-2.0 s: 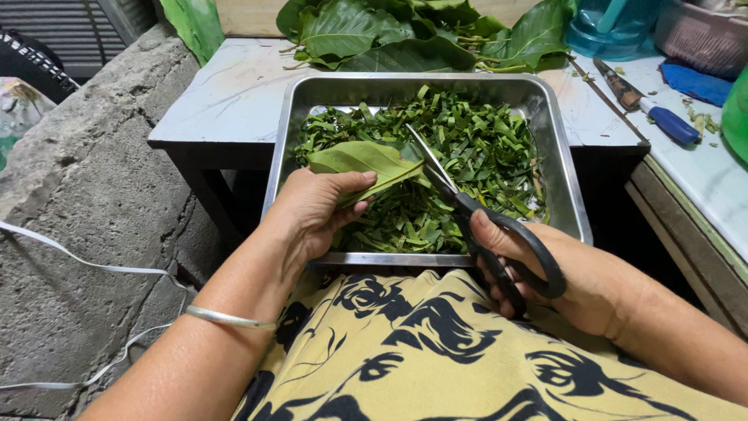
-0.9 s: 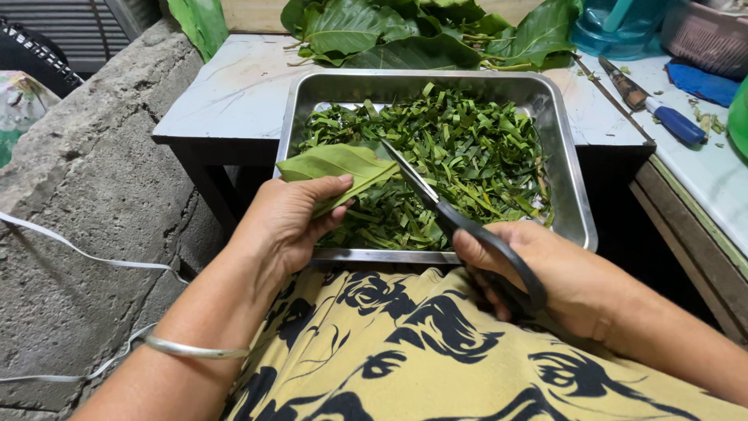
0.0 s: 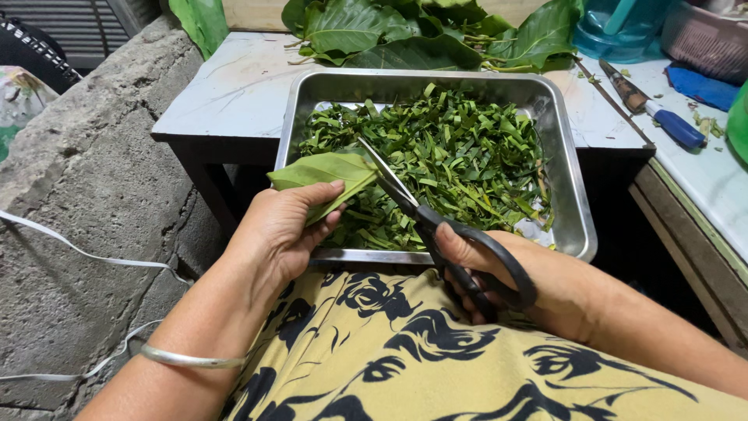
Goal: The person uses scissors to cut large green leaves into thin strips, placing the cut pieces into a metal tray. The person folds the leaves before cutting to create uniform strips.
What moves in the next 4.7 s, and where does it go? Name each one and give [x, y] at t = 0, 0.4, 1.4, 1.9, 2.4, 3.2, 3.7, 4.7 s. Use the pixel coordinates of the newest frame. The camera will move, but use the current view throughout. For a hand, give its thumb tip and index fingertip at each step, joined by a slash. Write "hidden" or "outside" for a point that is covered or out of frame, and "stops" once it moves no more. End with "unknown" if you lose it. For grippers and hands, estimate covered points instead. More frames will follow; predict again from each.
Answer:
folded green leaf: [326, 177] [331, 175] [333, 165] [343, 169] [348, 173] [342, 156] [350, 165] [339, 150]
left hand: [338, 184]/[335, 182] [344, 185]/[338, 180] [348, 171]/[344, 167] [359, 177]/[355, 176] [363, 182]/[358, 178] [362, 164]/[357, 160] [370, 173]/[365, 170] [362, 157]/[355, 152]
right hand: [444, 227]/[459, 289] [445, 230]/[459, 281] [443, 218]/[457, 283] [442, 217]/[466, 284] [449, 223]/[466, 270] [449, 223]/[465, 276] stops

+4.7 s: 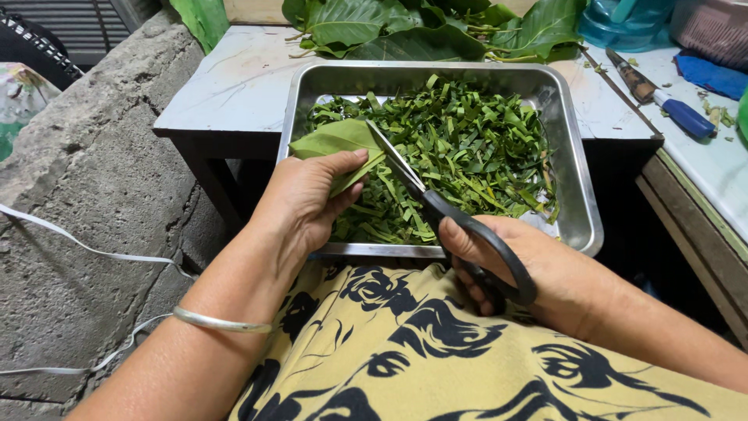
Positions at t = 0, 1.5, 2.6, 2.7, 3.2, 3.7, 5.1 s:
black-handled scissors: [438, 207] [444, 201] [449, 209] [448, 208] [447, 200] stops
folded green leaf: [339, 145] [356, 141] [346, 135] [348, 136] [365, 146] [370, 160] [387, 148]
left hand: [362, 153]/[355, 147] [383, 149]/[377, 151] [365, 144]/[357, 143] [368, 145]/[359, 142] [386, 158]/[380, 151] [387, 172]/[383, 167] [398, 164]/[394, 156]
right hand: [448, 222]/[468, 273] [454, 214]/[477, 286] [457, 216]/[484, 282] [459, 224]/[488, 291] [453, 211]/[474, 281] [454, 213]/[475, 265] [459, 205]/[484, 278]

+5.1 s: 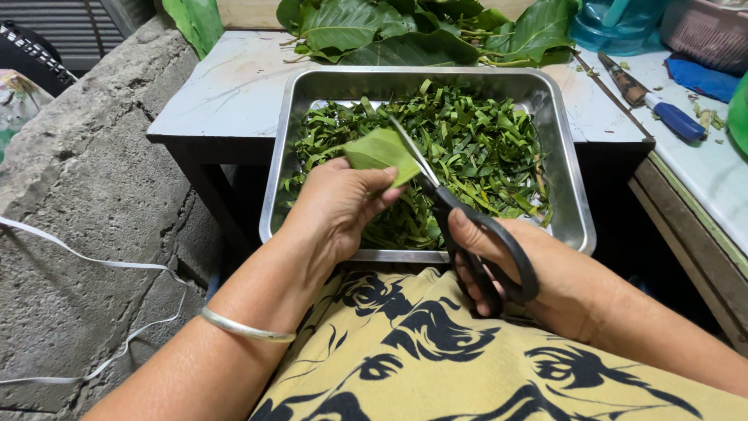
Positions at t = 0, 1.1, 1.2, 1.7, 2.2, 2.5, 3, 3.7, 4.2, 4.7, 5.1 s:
black-handled scissors: [448, 203] [449, 210] [450, 208] [453, 205] [461, 207] [462, 212] [467, 216] [469, 211] [468, 214] [467, 218] [465, 220]
folded green leaf: [382, 153] [363, 138] [374, 145] [384, 163] [375, 154] [375, 138] [379, 142] [380, 143] [389, 154] [389, 164] [388, 173]
left hand: [393, 170]/[390, 161] [377, 151]/[368, 144] [387, 162]/[379, 156] [394, 177]/[386, 174] [372, 155]/[373, 145] [378, 155]/[373, 138] [372, 158]/[377, 132] [375, 153]/[377, 128] [385, 164]/[393, 141] [383, 175]/[392, 151] [377, 179]/[388, 158]
right hand: [454, 210]/[479, 283] [458, 231]/[476, 275] [458, 223]/[474, 285] [456, 218]/[485, 272] [474, 219]/[487, 284] [476, 226]/[488, 291] [485, 236]/[499, 289] [486, 233]/[500, 296] [485, 232]/[497, 282] [478, 238]/[492, 273] [477, 246]/[491, 274]

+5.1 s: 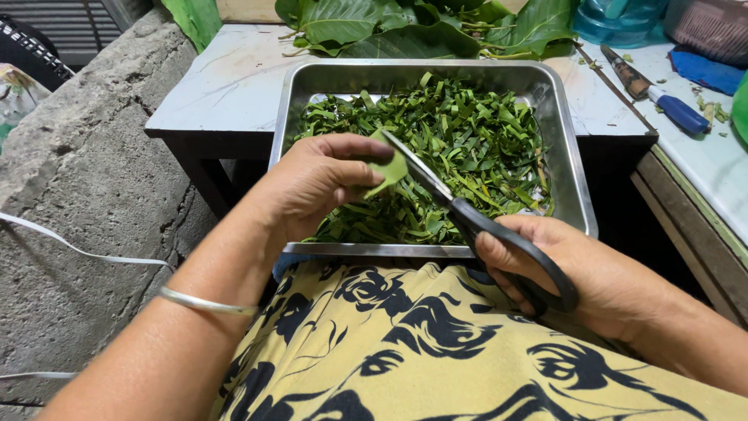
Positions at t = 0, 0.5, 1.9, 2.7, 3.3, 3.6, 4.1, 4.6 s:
folded green leaf: [389, 166] [391, 137] [372, 120] [386, 126] [385, 123] [389, 133] [393, 154] [390, 158]
left hand: [378, 173]/[389, 152] [391, 146]/[386, 122] [378, 138]/[374, 110] [396, 136]/[386, 115] [398, 146]/[395, 119] [394, 156]/[398, 131] [391, 177]/[400, 154] [382, 167]/[392, 141]
right hand: [479, 239]/[493, 268] [473, 221]/[495, 270] [469, 225]/[483, 283] [468, 223]/[476, 281] [471, 221]/[483, 273] [477, 226]/[493, 266] [477, 224]/[494, 271] [487, 218]/[499, 268]

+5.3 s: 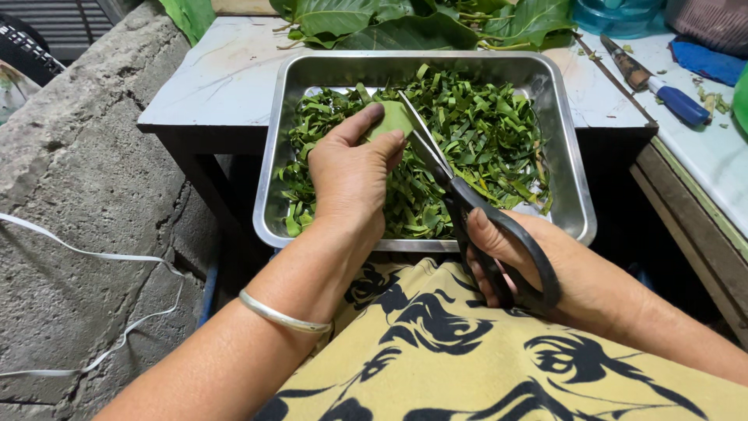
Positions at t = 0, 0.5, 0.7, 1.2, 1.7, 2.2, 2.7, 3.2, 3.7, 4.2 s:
folded green leaf: [390, 120] [398, 121] [400, 124] [393, 136] [393, 119] [396, 128] [395, 143] [398, 161] [390, 128] [389, 136]
left hand: [400, 132]/[383, 101] [405, 137]/[395, 99] [404, 138]/[397, 100] [392, 149]/[397, 112] [384, 125]/[382, 113] [402, 137]/[401, 117] [388, 150]/[397, 134] [389, 162]/[398, 148] [401, 117]/[398, 127] [403, 135]/[393, 139]
right hand: [473, 214]/[476, 265] [476, 219]/[482, 265] [482, 219]/[487, 266] [482, 223]/[496, 253] [484, 219]/[494, 252] [472, 224]/[492, 265] [486, 229]/[498, 258] [475, 234]/[484, 257] [468, 224]/[475, 254] [474, 225]/[495, 261]

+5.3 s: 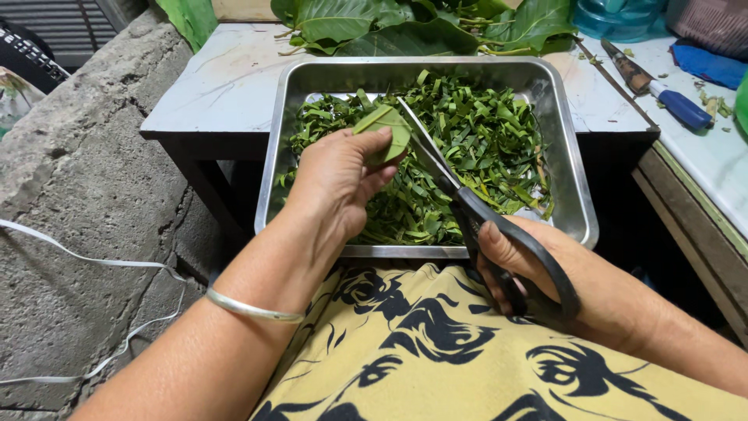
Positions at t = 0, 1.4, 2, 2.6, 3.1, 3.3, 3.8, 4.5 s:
left hand: [384, 127]/[382, 129] [377, 129]/[381, 131] [378, 128]/[382, 132] [402, 132]/[403, 138] [405, 139]/[401, 144] [399, 135]/[397, 140] [394, 135]/[387, 144] [377, 124]/[375, 134]
right hand: [481, 226]/[491, 282] [493, 219]/[494, 268] [483, 223]/[491, 277] [489, 217]/[486, 274] [485, 223]/[491, 272] [479, 228]/[496, 271] [478, 231]/[502, 279] [480, 220]/[495, 260]

